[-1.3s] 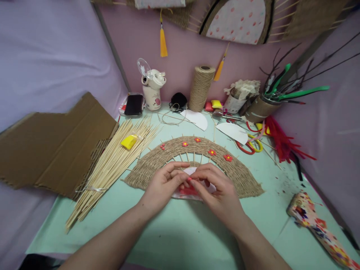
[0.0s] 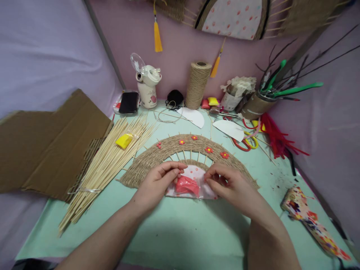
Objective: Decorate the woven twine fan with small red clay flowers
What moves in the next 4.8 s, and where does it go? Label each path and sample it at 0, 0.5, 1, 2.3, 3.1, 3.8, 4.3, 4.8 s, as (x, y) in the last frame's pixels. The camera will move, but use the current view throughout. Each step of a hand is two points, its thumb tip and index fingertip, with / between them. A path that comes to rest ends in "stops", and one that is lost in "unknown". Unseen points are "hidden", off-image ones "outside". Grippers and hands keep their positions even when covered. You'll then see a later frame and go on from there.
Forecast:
red clay in clear wrapper: (188, 186) (192, 185) (191, 183) (193, 185) (156, 195) stops
small red clay ball: hidden hidden hidden hidden (153, 165) (156, 167) (155, 172) (156, 171)
left hand: (182, 168)/(186, 167) (179, 174)/(187, 181) (195, 185)/(194, 177) (200, 199)/(196, 173) (143, 147)/(162, 141) (135, 147)/(167, 141) (144, 149)/(167, 144) (142, 148)/(173, 146)
right hand: (209, 178)/(208, 184) (207, 186)/(207, 193) (209, 179)/(207, 183) (204, 176)/(206, 176) (156, 191)/(156, 159) (156, 203)/(156, 166) (156, 201)/(154, 166) (155, 209)/(154, 170)

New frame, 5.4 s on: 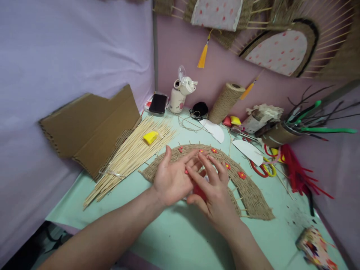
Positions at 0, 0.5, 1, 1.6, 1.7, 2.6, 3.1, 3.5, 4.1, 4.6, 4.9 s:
small red clay ball: (186, 172) (187, 173) (187, 174) (209, 151) (202, 147) (182, 150) stops
left hand: (171, 146)/(199, 149) (174, 146)/(202, 151) (169, 145)/(198, 148) (198, 166)/(208, 172) (206, 172)/(215, 181) (214, 183)/(219, 198) (215, 185)/(220, 199) (216, 187)/(220, 199) (217, 191)/(218, 199) (218, 191)/(218, 198) (211, 200)/(215, 189)
right hand: (186, 202)/(185, 169) (183, 209)/(180, 173) (189, 195)/(186, 173) (212, 154)/(209, 152) (202, 149)/(200, 148) (185, 151)/(182, 153) (185, 151)/(183, 152) (185, 151)/(182, 152) (185, 150)/(181, 151) (190, 144)/(187, 145) (226, 156)/(223, 155)

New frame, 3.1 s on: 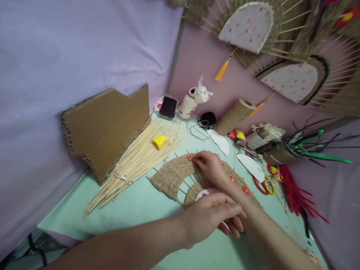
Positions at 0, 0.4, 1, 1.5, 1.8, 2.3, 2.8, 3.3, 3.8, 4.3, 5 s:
red clay in clear wrapper: hidden hidden hidden hidden (223, 208) (222, 206) (230, 190) (228, 192) (227, 196) (226, 195) (234, 213)
left hand: (245, 205)/(244, 219) (246, 207)/(243, 219) (246, 211)/(242, 219) (247, 212)/(241, 217) (230, 218)/(234, 206) (219, 208)/(225, 202) (212, 187)/(219, 184) (218, 189)/(226, 188) (222, 193)/(229, 193) (218, 192)/(228, 193) (239, 203)/(235, 207)
right hand: (195, 159)/(192, 160) (195, 159)/(191, 160) (195, 158)/(190, 159) (203, 154)/(199, 154) (246, 173)/(240, 171) (254, 194)/(246, 191) (256, 203)/(245, 200) (242, 199)/(231, 190) (233, 198)/(229, 200) (232, 201)/(229, 204) (238, 203)/(233, 202)

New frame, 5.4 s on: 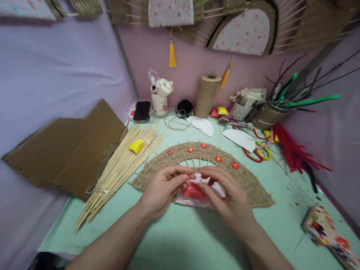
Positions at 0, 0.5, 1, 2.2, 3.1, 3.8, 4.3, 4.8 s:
small red clay ball: (188, 181) (185, 182) hidden hidden (180, 182) hidden hidden hidden
left hand: (192, 174)/(191, 172) (189, 172)/(190, 167) (192, 173)/(189, 163) (166, 146)/(191, 145) (172, 155)/(197, 152) (163, 151)/(189, 147) (164, 151)/(191, 147) (165, 152)/(191, 149)
right hand: (202, 182)/(199, 174) (206, 180)/(200, 178) (194, 187)/(189, 176) (176, 203)/(178, 169) (183, 196)/(182, 168) (181, 202)/(178, 176) (179, 212)/(174, 181) (180, 210)/(177, 176)

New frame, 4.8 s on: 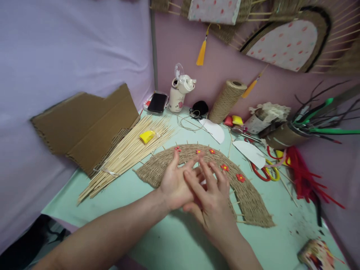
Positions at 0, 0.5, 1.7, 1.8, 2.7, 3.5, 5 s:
small red clay ball: hidden hidden (196, 180) (196, 182) (179, 148) stops
left hand: (177, 148)/(204, 151) (175, 147)/(202, 150) (178, 149)/(206, 151) (179, 150)/(205, 152) (225, 220)/(226, 217) (225, 219)/(225, 218) (178, 149)/(178, 149)
right hand: (183, 208)/(185, 174) (183, 206)/(184, 174) (201, 182)/(196, 176) (203, 184)/(197, 180) (181, 146)/(180, 147) (181, 148)/(180, 150) (188, 147)/(184, 149)

